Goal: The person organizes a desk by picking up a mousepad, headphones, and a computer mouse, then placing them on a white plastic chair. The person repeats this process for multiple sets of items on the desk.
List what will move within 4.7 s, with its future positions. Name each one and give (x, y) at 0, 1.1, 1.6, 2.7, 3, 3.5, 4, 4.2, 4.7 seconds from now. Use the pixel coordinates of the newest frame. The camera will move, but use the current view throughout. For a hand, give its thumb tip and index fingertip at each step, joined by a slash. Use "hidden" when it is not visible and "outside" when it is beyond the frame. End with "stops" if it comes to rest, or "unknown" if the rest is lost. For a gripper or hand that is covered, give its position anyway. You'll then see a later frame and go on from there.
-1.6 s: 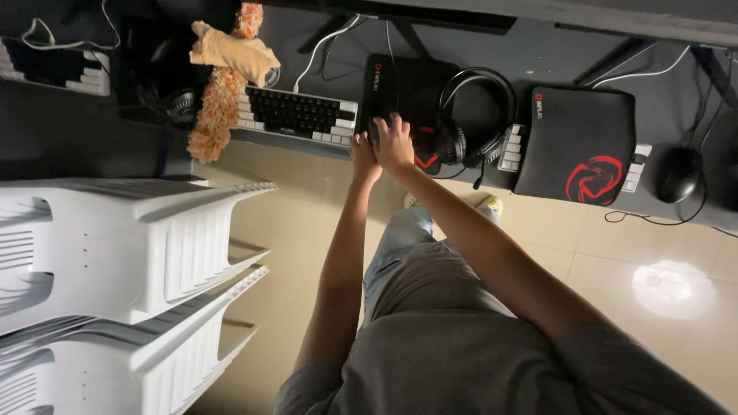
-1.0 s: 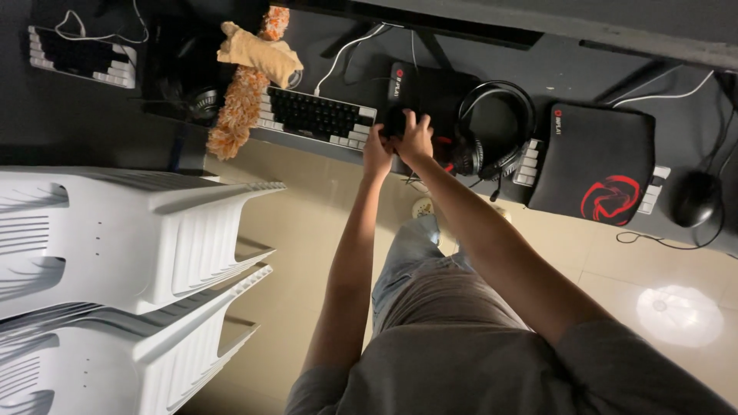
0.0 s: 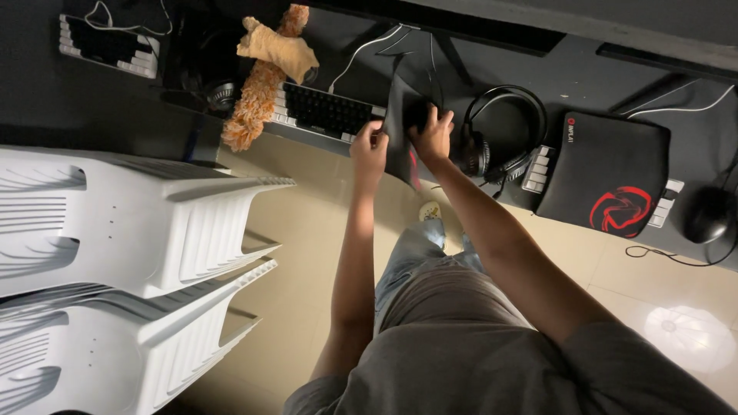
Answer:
black mousepad with red logo: (401, 127) (395, 149) (548, 145) (615, 175) (615, 174) (606, 169) (595, 165) (600, 167) (634, 185)
left hand: (383, 132)/(383, 125) (378, 142)/(380, 130) (480, 154)/(475, 150) (544, 180)/(539, 173) (542, 178)/(537, 171) (540, 180)/(532, 175) (531, 169)/(518, 170) (534, 168)/(517, 166) (562, 160)/(547, 157)
right hand: (413, 129)/(431, 102) (410, 142)/(409, 134) (571, 132)/(582, 112) (656, 189)/(671, 174) (654, 189)/(669, 178) (644, 182)/(651, 179) (640, 172)/(644, 178) (650, 175)/(649, 181) (720, 161)/(710, 163)

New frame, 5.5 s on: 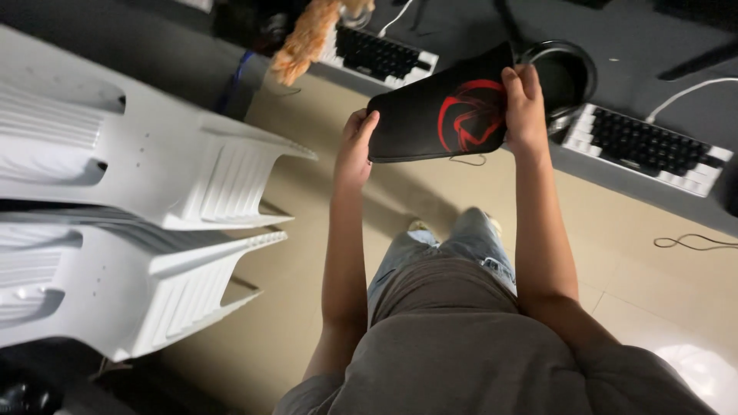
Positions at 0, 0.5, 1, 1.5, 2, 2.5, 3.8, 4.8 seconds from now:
black mousepad with red logo: (441, 113) (401, 104) (420, 48) (408, 71) (407, 60) (422, 59) stops
black wired computer mouse: hidden hidden hidden (233, 2) (233, 2) (233, 2) (233, 2) outside
black over-ear headphones: (265, 23) (265, 23) (265, 23) (265, 23) (265, 23) (265, 23) (280, 5) outside
left hand: (372, 115)/(373, 112) (345, 110)/(343, 107) (365, 61)/(362, 48) (364, 74)/(362, 64) (367, 75)/(365, 64) outside (264, 30)/(262, 11) (231, 33)/(231, 26)
right hand: (508, 71)/(505, 77) (454, 67)/(454, 68) (463, 46)/(469, 35) (443, 85)/(448, 84) (433, 72)/(449, 55) outside (286, 42)/(276, 12) (233, 13)/outside

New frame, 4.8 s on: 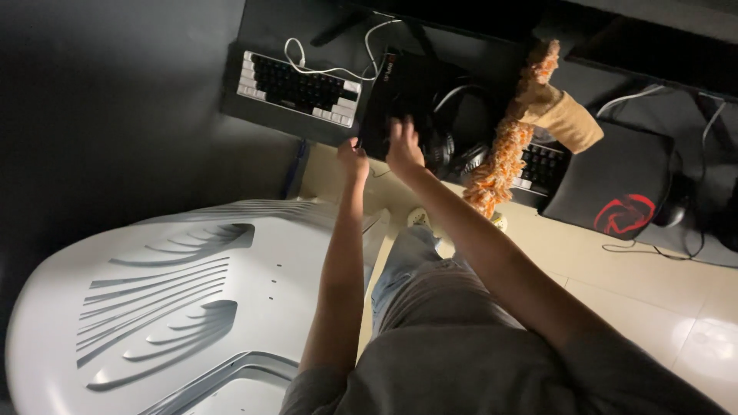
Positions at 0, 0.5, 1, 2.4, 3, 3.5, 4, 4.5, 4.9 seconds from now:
black mousepad with red logo: (409, 101) (412, 96) (388, 100) (349, 147) (387, 180) (568, 176) (698, 209) (634, 181) (621, 179)
left hand: (358, 145)/(356, 137) (376, 135)/(366, 135) (380, 131)/(373, 135) (341, 146)/(336, 143) (367, 173)/(369, 176) (490, 224)/(488, 198) (613, 211)/(605, 202) (562, 196)/(555, 185) (546, 197)/(540, 193)
right hand: (390, 144)/(390, 118) (386, 139)/(396, 100) (390, 127)/(404, 92) (382, 139)/(407, 102) (421, 206)/(401, 174) (613, 183)/(632, 154) outside (669, 199)/(688, 174) (655, 195)/(680, 172)

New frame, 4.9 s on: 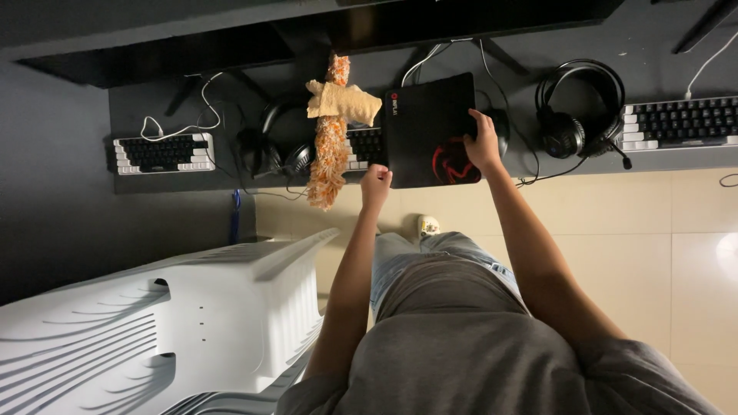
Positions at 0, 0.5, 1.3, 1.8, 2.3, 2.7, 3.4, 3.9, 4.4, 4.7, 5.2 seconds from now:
black mousepad with red logo: (431, 133) (427, 136) (425, 137) (424, 137) (430, 149) (404, 173) (221, 304) (188, 335) (216, 316) (228, 322) (227, 314)
left hand: (391, 170)/(385, 169) (387, 172)/(382, 172) (389, 163)/(380, 168) (389, 156)/(382, 160) (388, 161)/(378, 153) (353, 190)/(342, 177) (181, 345)/(181, 335) (180, 373)/(172, 367) (208, 354)/(198, 353) (221, 363)/(210, 364) (220, 354)/(205, 356)
right hand: (464, 136)/(468, 108) (470, 141)/(471, 114) (465, 141)/(473, 120) (466, 130)/(472, 127) (472, 129)/(473, 129) (452, 159)/(451, 158) (235, 272)/(234, 269) (185, 310)/(191, 301) (242, 312)/(254, 293) (264, 326)/(268, 316) (262, 318)/(266, 313)

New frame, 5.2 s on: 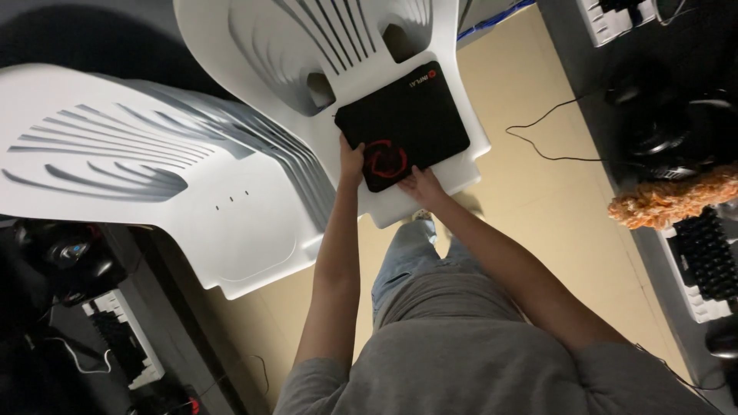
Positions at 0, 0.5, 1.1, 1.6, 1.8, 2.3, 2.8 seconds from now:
left hand: (364, 144)/(348, 124) (355, 162)/(339, 147) (381, 191)/(367, 182) (359, 246)/(347, 242) (346, 290)/(336, 285) outside outside
right hand: (414, 166)/(412, 164) (409, 170)/(401, 176) (408, 159)/(405, 163) (371, 204)/(370, 205) (353, 244)/(349, 243) (320, 378)/(319, 377) outside

